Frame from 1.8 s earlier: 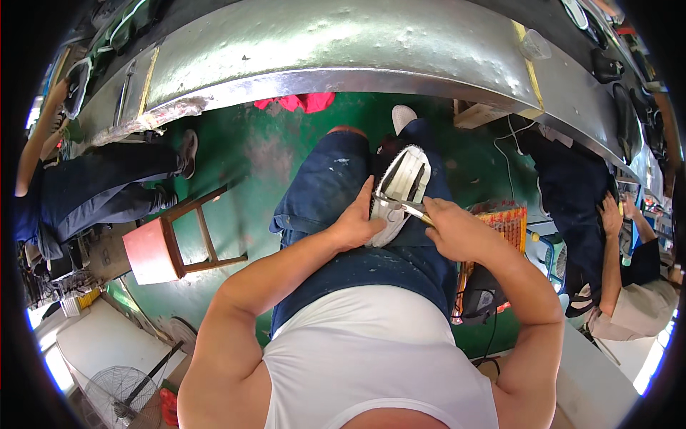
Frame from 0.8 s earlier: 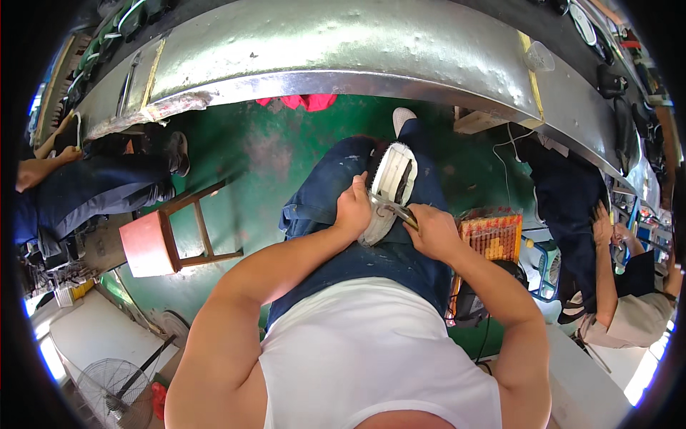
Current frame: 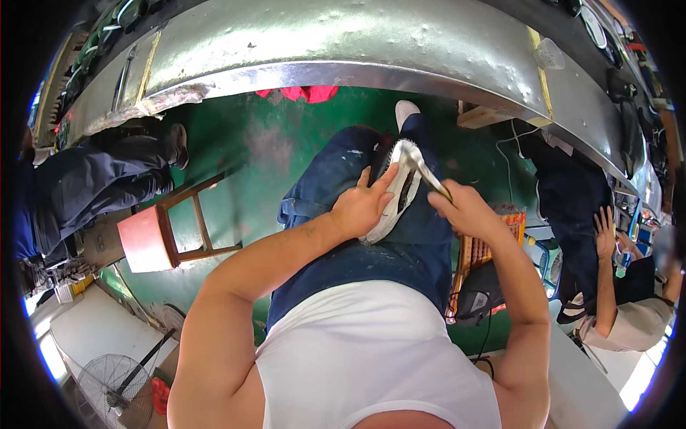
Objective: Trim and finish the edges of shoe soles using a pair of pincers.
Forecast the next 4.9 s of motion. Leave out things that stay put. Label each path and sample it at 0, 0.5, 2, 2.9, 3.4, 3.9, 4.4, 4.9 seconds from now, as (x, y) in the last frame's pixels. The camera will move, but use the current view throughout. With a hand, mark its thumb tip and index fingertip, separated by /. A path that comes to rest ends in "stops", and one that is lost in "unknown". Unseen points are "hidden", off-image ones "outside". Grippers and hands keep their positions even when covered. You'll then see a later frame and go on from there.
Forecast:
black shoe with white insole on a green last: (393, 193) (398, 192) (414, 195) (415, 192) (415, 197) (409, 190) (414, 193) (409, 188)
metal lasting pincers: (427, 174) (416, 194) (437, 217) (441, 221) (449, 203) (425, 200) (437, 171) (436, 172)
left hand: (385, 198)/(389, 165) (380, 203)/(365, 179) (400, 209)/(394, 209) (413, 223)/(402, 169) (410, 210)/(396, 163) (400, 199)/(402, 159) (407, 196)/(420, 169) (408, 195)/(387, 152)
right hand: (431, 204)/(437, 208) (420, 201)/(427, 204) (450, 244)/(458, 242) (455, 224)/(449, 205) (454, 222)/(453, 202) (416, 218)/(417, 225) (446, 182)/(444, 197) (439, 186)/(444, 202)

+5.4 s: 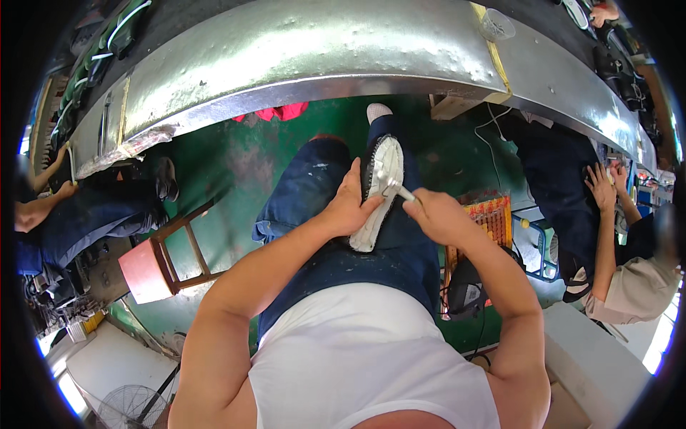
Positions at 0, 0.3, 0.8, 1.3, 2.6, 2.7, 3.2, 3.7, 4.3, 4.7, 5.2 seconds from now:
black shoe with white insole on a green last: (377, 191) (376, 190) (377, 191) (371, 187) (378, 191) (378, 192) (360, 166) (284, 56) (283, 16) outside outside
metal lasting pincers: (401, 192) (422, 174) (396, 227) (408, 223) (399, 207) (393, 218) (454, 155) (427, 32) (423, 31) stops
left hand: (380, 197)/(353, 158) (380, 196)/(358, 157) (384, 195)/(366, 158) (377, 193)/(362, 157) (371, 224)/(350, 175) (371, 225)/(350, 175) (349, 148)/(362, 143) (266, 55)/(331, 51) (321, 68)/(276, 38) outside outside
right hand: (404, 203)/(415, 200) (420, 184)/(421, 200) (411, 244)/(417, 233) (409, 239)/(415, 233) (400, 222)/(411, 223) (397, 228)/(408, 227) (453, 173)/(451, 182) (430, 47)/(454, 48) (437, 42)/(451, 28) stops

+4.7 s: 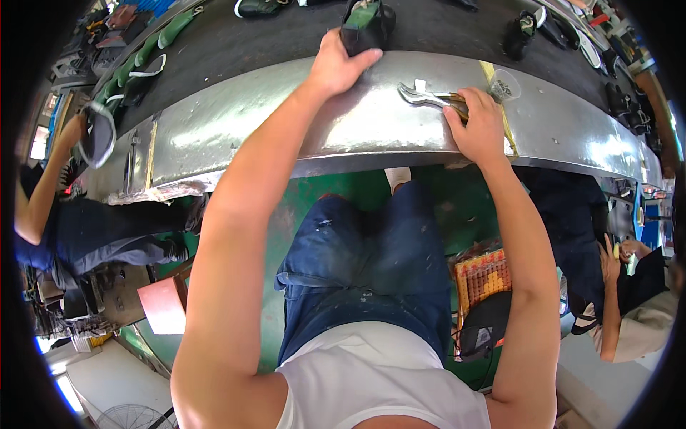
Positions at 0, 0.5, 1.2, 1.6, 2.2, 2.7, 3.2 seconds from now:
black shoe with white insole on a green last: (367, 24) (381, 30) stops
left hand: (380, 55)/(351, 30) (370, 44)/(340, 26) (282, 75)/(266, 65) stops

